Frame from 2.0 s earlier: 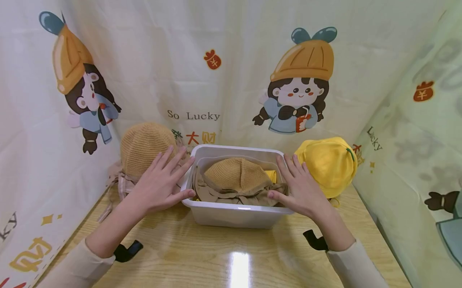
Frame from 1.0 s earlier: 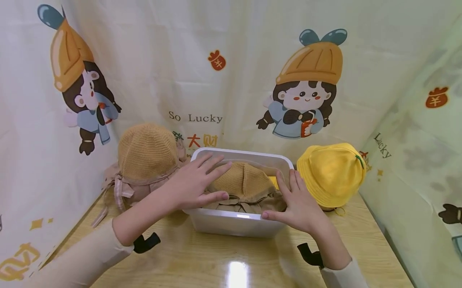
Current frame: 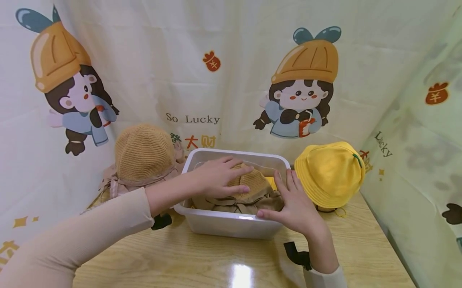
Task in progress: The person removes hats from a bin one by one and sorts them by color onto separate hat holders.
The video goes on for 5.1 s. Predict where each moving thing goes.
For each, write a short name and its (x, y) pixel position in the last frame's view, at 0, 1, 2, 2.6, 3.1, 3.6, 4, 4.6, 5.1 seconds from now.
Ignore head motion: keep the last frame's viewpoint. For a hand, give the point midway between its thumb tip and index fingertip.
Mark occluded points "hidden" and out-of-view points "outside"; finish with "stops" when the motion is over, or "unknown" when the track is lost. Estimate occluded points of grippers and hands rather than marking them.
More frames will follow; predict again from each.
left hand: (252, 180) (257, 175) (256, 171) (256, 169) (253, 175) (253, 175) (251, 169) (244, 167) (255, 161)

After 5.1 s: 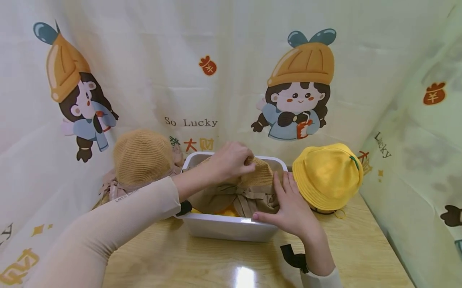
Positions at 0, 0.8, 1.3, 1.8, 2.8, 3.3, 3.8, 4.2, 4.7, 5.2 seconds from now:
tan straw hat with fabric brim: (235, 184) (236, 166) (221, 155) (200, 147) (154, 115) (138, 114) (135, 116) (133, 118) stops
left hand: (250, 164) (246, 138) (222, 123) (191, 107) (134, 73) (116, 75) (113, 82) stops

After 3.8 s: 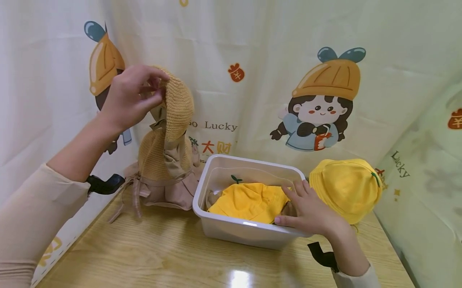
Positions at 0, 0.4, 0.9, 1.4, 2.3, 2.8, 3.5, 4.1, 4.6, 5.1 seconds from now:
tan straw hat with fabric brim: (175, 116) (175, 118) (174, 117) (172, 116) (170, 116) (170, 119) (166, 120) (174, 120) (172, 117) (169, 119)
left hand: (160, 83) (160, 85) (161, 85) (159, 84) (156, 79) (160, 101) (167, 109) (175, 110) (159, 102) (135, 86)
right hand: (278, 202) (247, 179) (202, 117) (188, 97) (185, 101) (187, 103) (184, 102) (188, 103) (192, 100) (198, 100)

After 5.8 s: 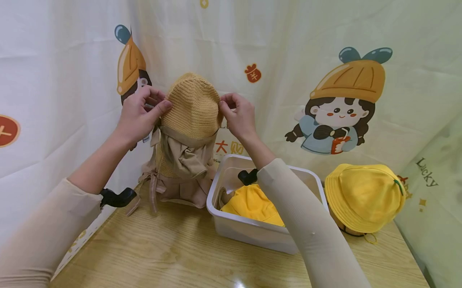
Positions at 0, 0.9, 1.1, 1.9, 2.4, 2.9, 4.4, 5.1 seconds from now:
tan straw hat with fabric brim: (189, 120) (184, 130) (184, 132) (184, 141) (184, 145) (184, 149) (182, 155) (182, 158)
left hand: (166, 101) (155, 109) (154, 110) (155, 121) (155, 126) (156, 129) (154, 137) (155, 142)
right hand: (219, 101) (214, 113) (213, 115) (211, 124) (210, 129) (209, 133) (205, 140) (203, 144)

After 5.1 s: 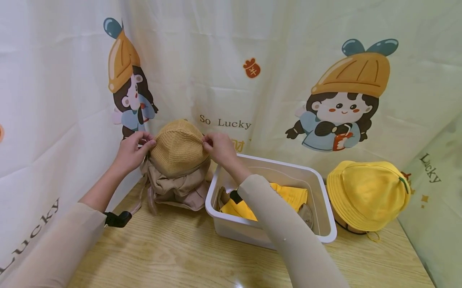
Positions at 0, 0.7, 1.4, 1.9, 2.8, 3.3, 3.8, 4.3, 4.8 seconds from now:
left hand: (151, 141) (155, 137) (178, 139) (176, 141) (173, 139) (179, 138) (184, 138) (216, 185) (231, 212)
right hand: (201, 143) (198, 137) (175, 134) (173, 135) (175, 142) (175, 140) (197, 137) (228, 146) (240, 165)

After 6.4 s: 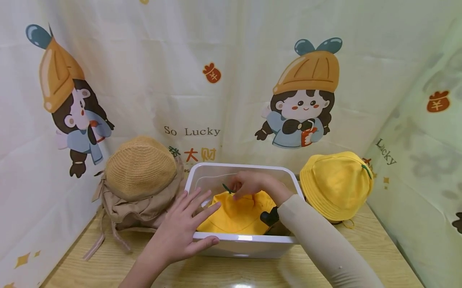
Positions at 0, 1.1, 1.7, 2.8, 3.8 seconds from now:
yellow bucket hat with green sprout: (241, 214) (240, 198) (241, 180) (265, 167) (333, 143)
right hand: (230, 199) (236, 175) (244, 161) (278, 140) (352, 109)

